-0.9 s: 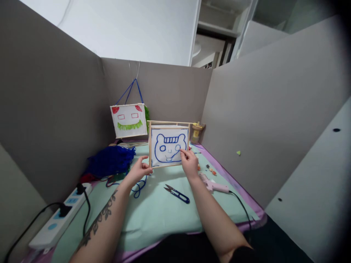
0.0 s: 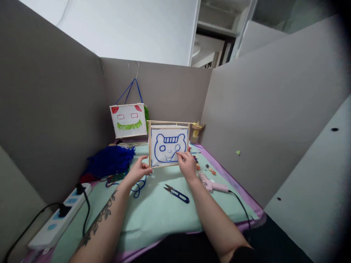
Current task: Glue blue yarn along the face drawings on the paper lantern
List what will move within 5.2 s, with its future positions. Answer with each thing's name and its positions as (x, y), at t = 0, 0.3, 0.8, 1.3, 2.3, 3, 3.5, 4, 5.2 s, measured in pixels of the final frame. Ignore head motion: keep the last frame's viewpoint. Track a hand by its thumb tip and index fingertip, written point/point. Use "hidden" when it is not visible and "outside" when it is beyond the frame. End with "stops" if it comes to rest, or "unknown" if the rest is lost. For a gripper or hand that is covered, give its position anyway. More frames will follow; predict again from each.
short blue yarn piece: (174, 155) (173, 155) (173, 154) (174, 151) (174, 147) (178, 147) stops
right hand: (180, 155)/(176, 153) (180, 156)/(176, 153) (180, 156)/(175, 154) (177, 156)/(173, 152) (175, 154)/(172, 147) (181, 153)/(178, 146) (182, 149)/(174, 145) (184, 148)/(177, 144) (185, 148)/(178, 146)

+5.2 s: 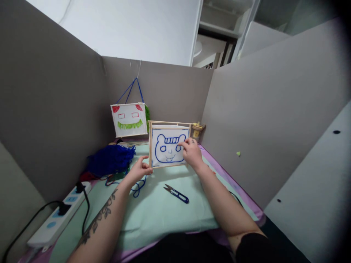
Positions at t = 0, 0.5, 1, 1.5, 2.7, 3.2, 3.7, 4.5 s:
pink hot glue gun: (209, 185) (209, 185) (209, 185) (209, 185) (207, 184) (200, 140) (201, 150) (192, 151)
right hand: (186, 149)/(179, 146) (202, 146)/(202, 142) (237, 161)/(233, 169) (176, 193)/(178, 186) (215, 188)/(210, 175) (194, 150)/(190, 140) (194, 154)/(191, 155) (187, 157)/(187, 163)

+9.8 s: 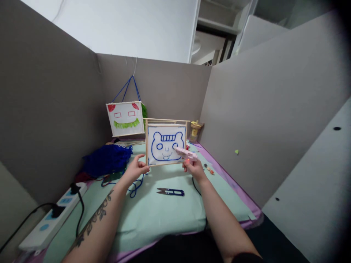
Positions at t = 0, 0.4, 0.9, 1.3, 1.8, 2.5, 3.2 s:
pink hot glue gun: (187, 154) (186, 152) (188, 151) (189, 151) (189, 154) (192, 152) (202, 152)
right hand: (183, 160)/(181, 160) (182, 158)/(181, 161) (184, 158)/(183, 163) (185, 157)/(184, 162) (185, 159)/(184, 161) (188, 157)/(188, 162) (201, 152)/(197, 152)

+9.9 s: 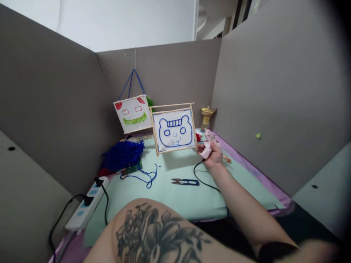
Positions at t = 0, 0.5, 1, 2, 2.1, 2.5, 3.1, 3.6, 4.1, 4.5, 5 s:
pink hot glue gun: (210, 142) (210, 142) (211, 142) (244, 141) (239, 147) (211, 169) (205, 169) (209, 166) stops
right hand: (211, 142)/(207, 142) (210, 141)/(208, 142) (210, 142)/(206, 142) (234, 146)/(228, 148) (233, 157)/(230, 156) (217, 170)/(208, 163) (213, 171)/(203, 163) (220, 165)/(210, 159) (161, 169)/(159, 167) (159, 171)/(156, 171) (185, 178)/(180, 172)

